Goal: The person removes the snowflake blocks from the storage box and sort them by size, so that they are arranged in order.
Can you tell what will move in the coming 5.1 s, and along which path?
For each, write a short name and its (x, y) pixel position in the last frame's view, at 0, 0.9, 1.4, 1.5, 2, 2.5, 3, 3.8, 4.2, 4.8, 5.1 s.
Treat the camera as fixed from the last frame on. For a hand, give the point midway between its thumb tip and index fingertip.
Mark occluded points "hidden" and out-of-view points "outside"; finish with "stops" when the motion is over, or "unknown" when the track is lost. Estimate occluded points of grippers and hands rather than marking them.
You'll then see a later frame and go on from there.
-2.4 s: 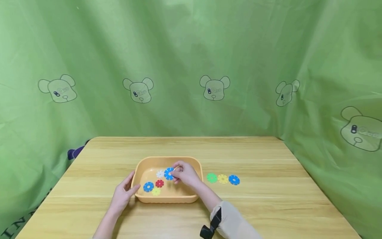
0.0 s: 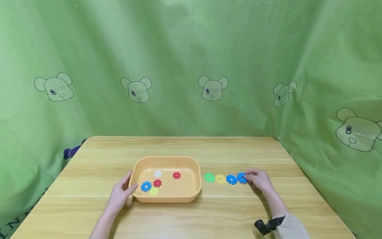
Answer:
right hand: (253, 174) (254, 175) (242, 164) (239, 162) (218, 158) (191, 159) (165, 165) (155, 180) (156, 185) (157, 183) (159, 180)

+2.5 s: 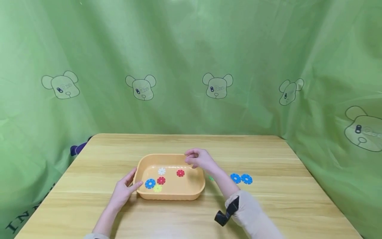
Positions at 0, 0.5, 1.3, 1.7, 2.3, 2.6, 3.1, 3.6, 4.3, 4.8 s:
blue snowflake block: (150, 183) (150, 183) (150, 184) (150, 184) (151, 182) (152, 182) (163, 177) (177, 172) (205, 167) (230, 168)
right hand: (195, 157) (169, 163) (159, 177) (160, 182) (161, 181) (162, 178) (173, 173) (186, 167) (213, 162) (239, 164)

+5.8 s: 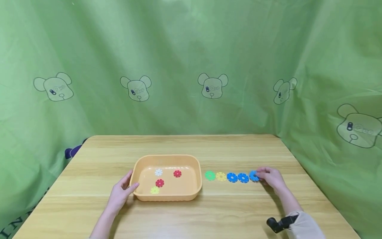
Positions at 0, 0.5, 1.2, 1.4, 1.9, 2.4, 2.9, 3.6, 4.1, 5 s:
right hand: (264, 172) (264, 174) (259, 166) (251, 161) (227, 154) (203, 156) (188, 160) (186, 169) (186, 175) (186, 174)

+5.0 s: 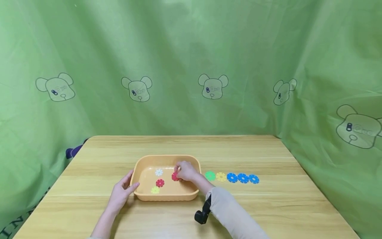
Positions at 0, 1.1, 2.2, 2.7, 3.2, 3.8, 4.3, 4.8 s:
red snowflake block: (175, 176) (198, 158) (254, 166) (264, 177) stops
right hand: (186, 174) (208, 155) (261, 162) (273, 173) (274, 176) (274, 175) (268, 168) (252, 157)

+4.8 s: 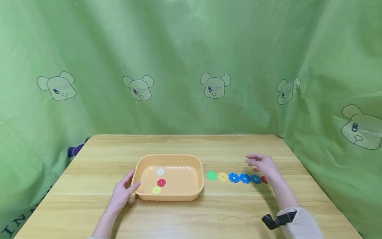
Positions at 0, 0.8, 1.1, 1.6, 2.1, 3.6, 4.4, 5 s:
red snowflake block: (161, 183) (161, 183) (161, 183) (161, 183) (161, 183) (163, 182) (171, 182) (180, 174)
right hand: (254, 157) (216, 152) (200, 157) (183, 163) (172, 173) (174, 181) (181, 178) (191, 170)

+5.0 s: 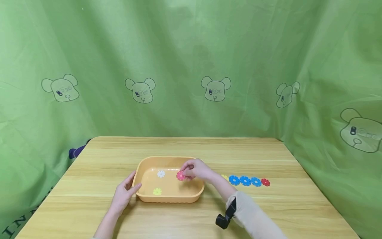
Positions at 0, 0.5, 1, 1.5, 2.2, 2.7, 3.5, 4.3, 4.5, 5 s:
red snowflake block: (181, 175) (204, 169) (230, 170) (252, 172) (274, 176) (275, 180) stops
right hand: (192, 172) (214, 167) (240, 168) (262, 171) (282, 174) (285, 179) (285, 180) (264, 164) (255, 160) (229, 156)

